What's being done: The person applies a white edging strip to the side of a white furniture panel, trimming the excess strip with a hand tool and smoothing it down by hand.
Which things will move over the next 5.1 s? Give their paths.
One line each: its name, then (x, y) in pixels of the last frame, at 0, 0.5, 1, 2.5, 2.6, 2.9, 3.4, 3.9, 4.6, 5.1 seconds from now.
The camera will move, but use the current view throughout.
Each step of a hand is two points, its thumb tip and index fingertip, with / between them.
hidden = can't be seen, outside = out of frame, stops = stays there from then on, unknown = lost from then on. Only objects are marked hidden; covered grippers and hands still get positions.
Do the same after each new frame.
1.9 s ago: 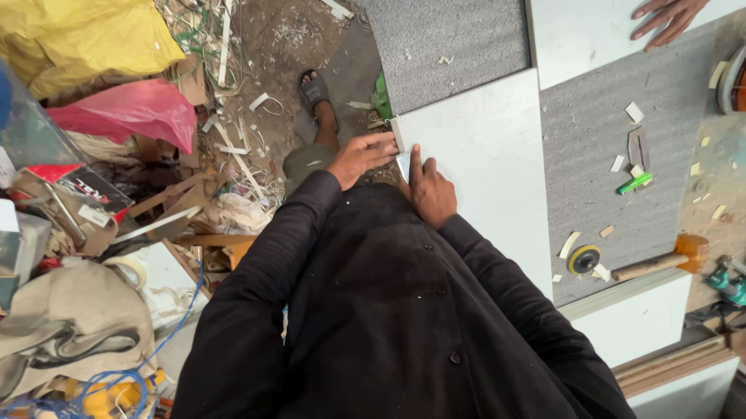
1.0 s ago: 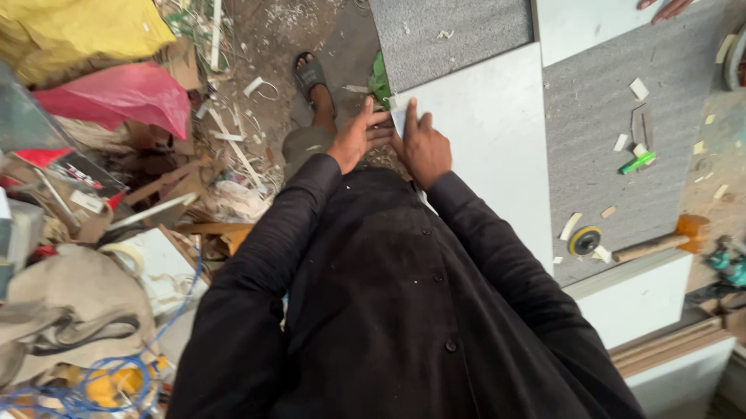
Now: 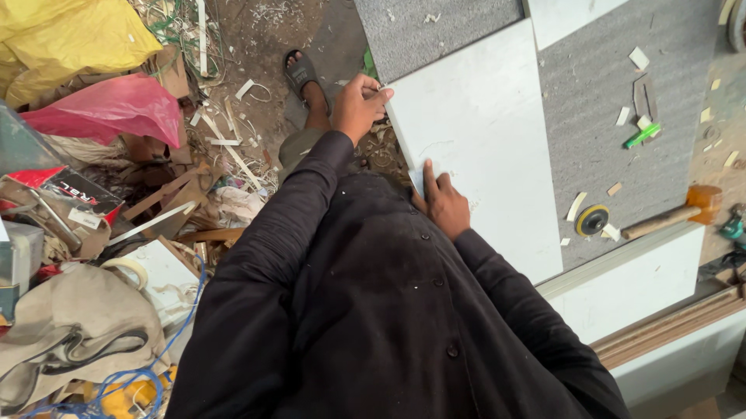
flat metal trimming blade: (418, 182) (395, 120) (427, 188) (447, 251) (443, 244) (452, 257) (451, 255) (456, 275) (460, 281) (457, 273)
left hand: (390, 91)/(380, 89) (375, 69)/(380, 88) (396, 97)/(378, 82) (462, 193)/(492, 190) (465, 198)/(496, 193) (482, 212)/(506, 194) (497, 218)/(532, 199) stops
right hand: (413, 193)/(430, 160) (388, 132)/(411, 93) (417, 198)/(444, 167) (453, 246)/(452, 263) (452, 242)/(452, 258) (458, 255)/(455, 270) (454, 246)/(459, 265) (457, 267)/(457, 284) (464, 274)/(463, 291) (459, 267)/(463, 287)

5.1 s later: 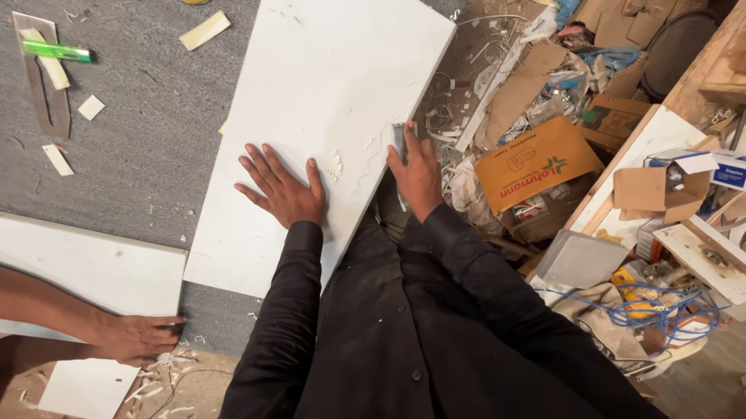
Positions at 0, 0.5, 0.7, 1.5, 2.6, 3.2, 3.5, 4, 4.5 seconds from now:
flat metal trimming blade: (399, 144) (419, 108) (405, 130) (431, 80) (442, 56) (444, 49) (448, 42) (443, 60) (480, 64)
right hand: (391, 147)/(412, 112) (407, 116)/(432, 88) (398, 127)/(421, 96) (419, 89)/(444, 59) (429, 64)/(455, 34) (432, 62)/(458, 29) (435, 54)/(460, 19) (428, 71)/(452, 35) (489, 23)/(491, 9)

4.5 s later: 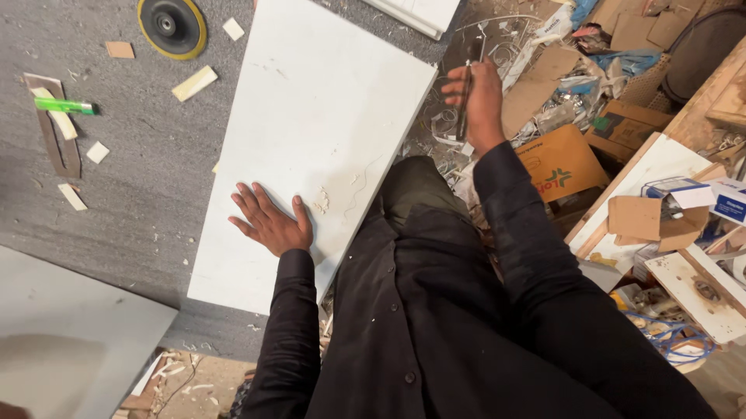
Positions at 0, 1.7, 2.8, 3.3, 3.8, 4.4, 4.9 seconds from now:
flat metal trimming blade: (464, 102) (362, 329) (472, 90) (479, 150) (516, 195) (494, 181) (463, 74)
left hand: (295, 195)/(252, 184) (309, 219)/(271, 203) (337, 279)/(343, 250) (352, 268)/(351, 242) (368, 234)/(363, 205) (390, 199)/(387, 169) (350, 180)/(329, 153)
right hand: (471, 65)/(476, 47) (366, 334)/(354, 324) (462, 99)/(454, 78) (473, 153)/(470, 141) (506, 193)/(509, 192) (487, 180)/(490, 171) (456, 72)/(460, 48)

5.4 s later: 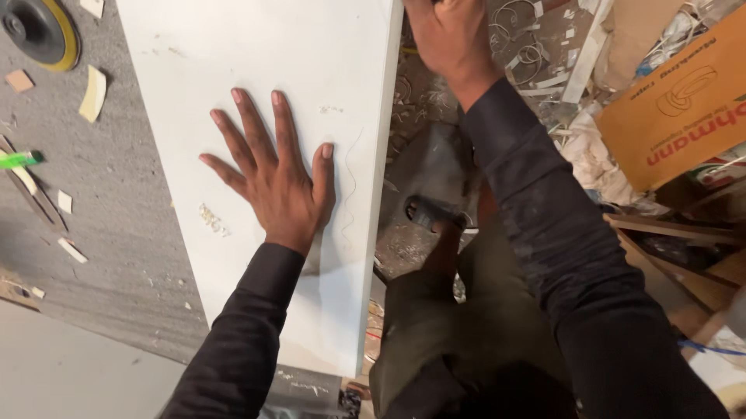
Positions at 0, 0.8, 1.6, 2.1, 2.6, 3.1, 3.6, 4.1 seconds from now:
flat metal trimming blade: (422, 3) (412, 113) (401, 271) (396, 235) (390, 192) (380, 333) (400, 372) (374, 265)
left hand: (323, 144)/(276, 97) (326, 140)/(276, 94) (323, 142)/(276, 100) (342, 289)/(312, 248) (335, 289)/(307, 251) (318, 283)/(290, 251) (301, 273)/(272, 250) (312, 274)/(286, 251)

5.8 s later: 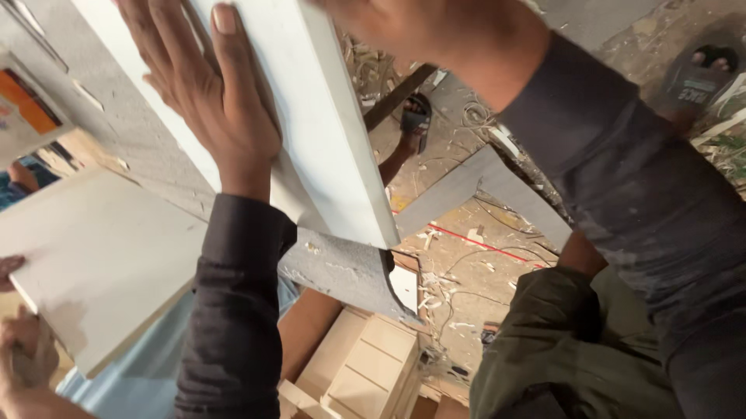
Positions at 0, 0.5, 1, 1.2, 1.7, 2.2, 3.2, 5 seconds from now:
flat metal trimming blade: hidden (444, 336) (341, 16) (383, 37) (504, 101) outside outside outside
left hand: (229, 37)/outside (229, 39)/outside (235, 34)/outside (237, 27)/outside outside (226, 9)/outside (239, 8)/outside (227, 1)/outside

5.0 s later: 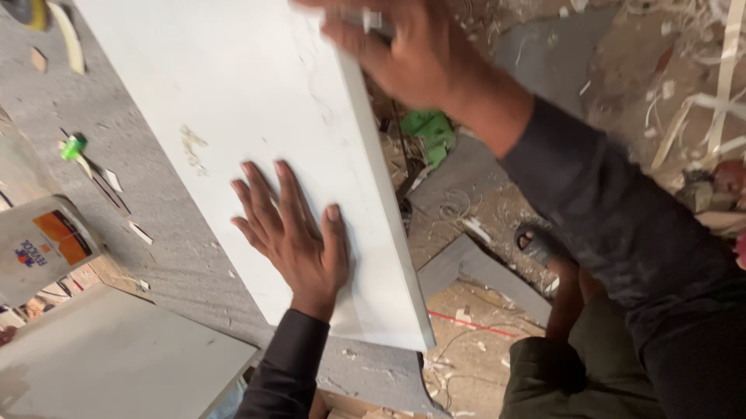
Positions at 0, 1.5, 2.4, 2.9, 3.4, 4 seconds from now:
flat metal trimming blade: (373, 22) (466, 356) (439, 327) (475, 362) (471, 415) (453, 338)
left hand: (333, 202)/(280, 160) (304, 190)/(263, 164) (298, 189)/(257, 166) (299, 194)/(265, 173) (301, 196)/(263, 166) (355, 248)/(299, 200)
right hand: (339, 16)/(343, 8) (439, 365)/(425, 353) (405, 325)/(401, 313) (447, 362)/(437, 350) (456, 408)/(430, 413) (442, 346)/(447, 299)

